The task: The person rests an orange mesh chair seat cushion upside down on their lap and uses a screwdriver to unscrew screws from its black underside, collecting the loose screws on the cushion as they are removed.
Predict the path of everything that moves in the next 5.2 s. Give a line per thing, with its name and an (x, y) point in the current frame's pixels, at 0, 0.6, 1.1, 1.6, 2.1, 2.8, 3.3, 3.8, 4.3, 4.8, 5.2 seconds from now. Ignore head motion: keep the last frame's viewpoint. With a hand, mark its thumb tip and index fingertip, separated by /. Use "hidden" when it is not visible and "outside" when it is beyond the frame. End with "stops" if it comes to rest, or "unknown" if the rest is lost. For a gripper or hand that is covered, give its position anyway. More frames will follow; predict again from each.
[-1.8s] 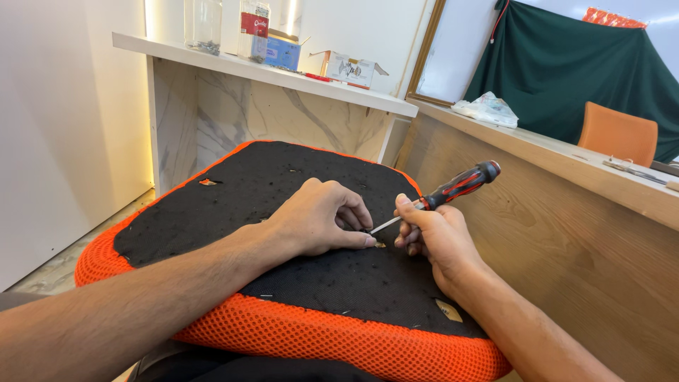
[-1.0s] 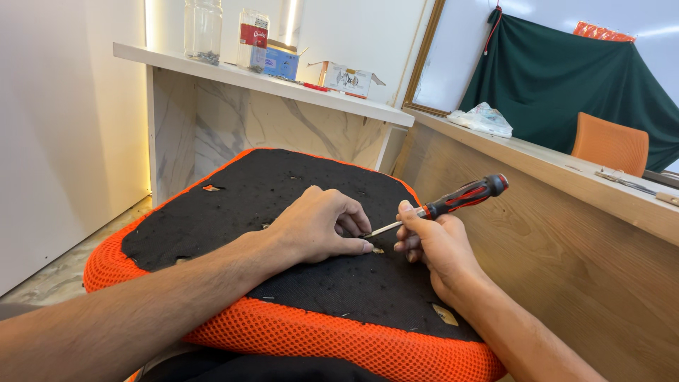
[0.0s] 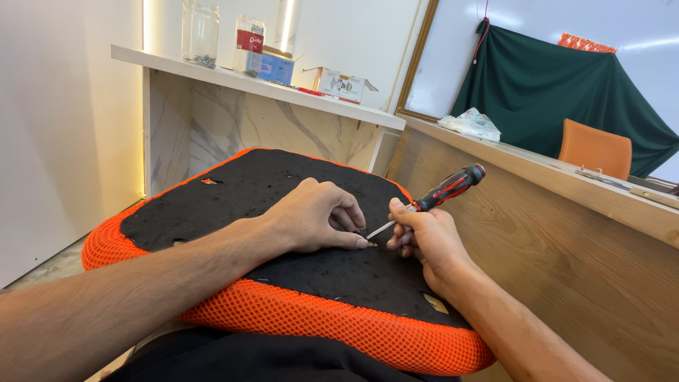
red and black screwdriver: (428, 202) (424, 204) (428, 207) (472, 213) (475, 214) (486, 204) (475, 200) (476, 199) (467, 196) stops
short dark screw: (364, 239) (360, 238) (362, 234) (372, 251) (384, 251) (401, 252) (389, 258) (365, 249) (364, 249) (359, 238) (372, 234)
left hand: (360, 247)/(355, 228) (361, 248)/(358, 228) (362, 250)/(359, 230) (366, 250)/(377, 239) (385, 243)/(385, 241) (407, 241)/(406, 239) (394, 247)/(398, 247) (365, 238)/(371, 237) (362, 239)/(371, 242) (364, 233)/(366, 229) (370, 243)/(371, 237)
right hand: (394, 202)/(395, 219) (392, 202)/(394, 223) (396, 202)/(395, 217) (452, 198)/(448, 211) (454, 198)/(450, 210) (480, 186)/(461, 209) (460, 185)/(454, 202) (456, 185)/(449, 203) (445, 186)/(436, 202) (448, 188)/(439, 204) (447, 181)/(434, 206)

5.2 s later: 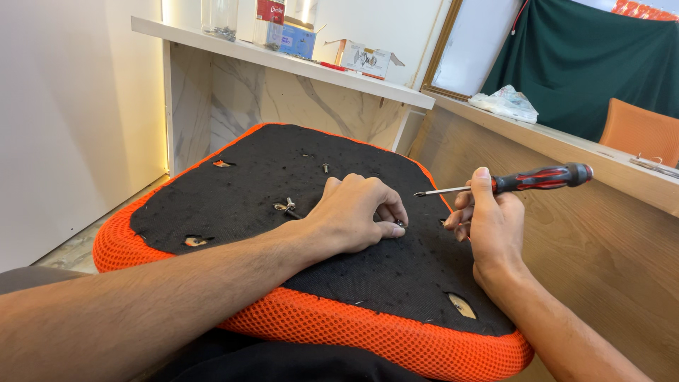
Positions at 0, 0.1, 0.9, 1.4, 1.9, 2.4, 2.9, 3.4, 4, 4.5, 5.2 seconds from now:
red and black screwdriver: (503, 184) (502, 182) (477, 177) (474, 178) (438, 166) (434, 165) (437, 167) (446, 170) (453, 179) stops
short dark screw: (399, 224) (400, 224) (397, 223) (400, 223) (401, 234) (399, 231) (405, 233) (399, 232) (397, 239) (395, 238) (414, 242)
left hand: (397, 233)/(398, 227) (397, 233)/(399, 227) (395, 234)/(400, 219) (395, 233)/(399, 220) (397, 235)/(393, 226) (397, 231)/(387, 230) (402, 239)/(391, 234) (394, 239)/(389, 232) (331, 174)/(328, 148) (295, 189)/(265, 163) (277, 187)/(229, 162)
right hand: (483, 169)/(466, 195) (481, 167)/(463, 195) (446, 174)/(441, 194) (447, 176)/(442, 200) (412, 180)/(413, 174) (412, 186)/(411, 173) (443, 167)/(419, 163) (451, 162)/(427, 159) (462, 165)/(429, 168) (446, 168)/(433, 186) (473, 178)/(432, 172)

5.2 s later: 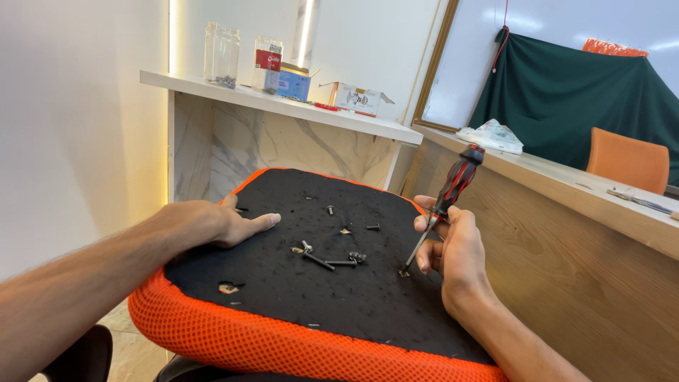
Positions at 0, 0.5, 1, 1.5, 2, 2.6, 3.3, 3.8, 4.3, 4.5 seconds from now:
red and black screwdriver: (440, 209) (439, 210) (448, 213) (446, 217) (441, 209) (431, 202) (424, 196) (419, 197) (429, 200) (426, 202)
left hand: (274, 218)/(230, 196) (348, 255)/(337, 236) (343, 273)/(352, 252) (336, 261)/(351, 248) (384, 276)/(371, 222) (384, 265)/(390, 260) (394, 275)/(392, 270) stops
right hand: (456, 207)/(419, 202) (450, 198)/(421, 205) (457, 196)/(430, 204) (450, 199)/(430, 210) (441, 197)/(421, 193) (451, 188)/(415, 190) (430, 185)/(419, 190) (426, 186)/(414, 195) (418, 186)/(412, 196) (445, 186)/(413, 192)

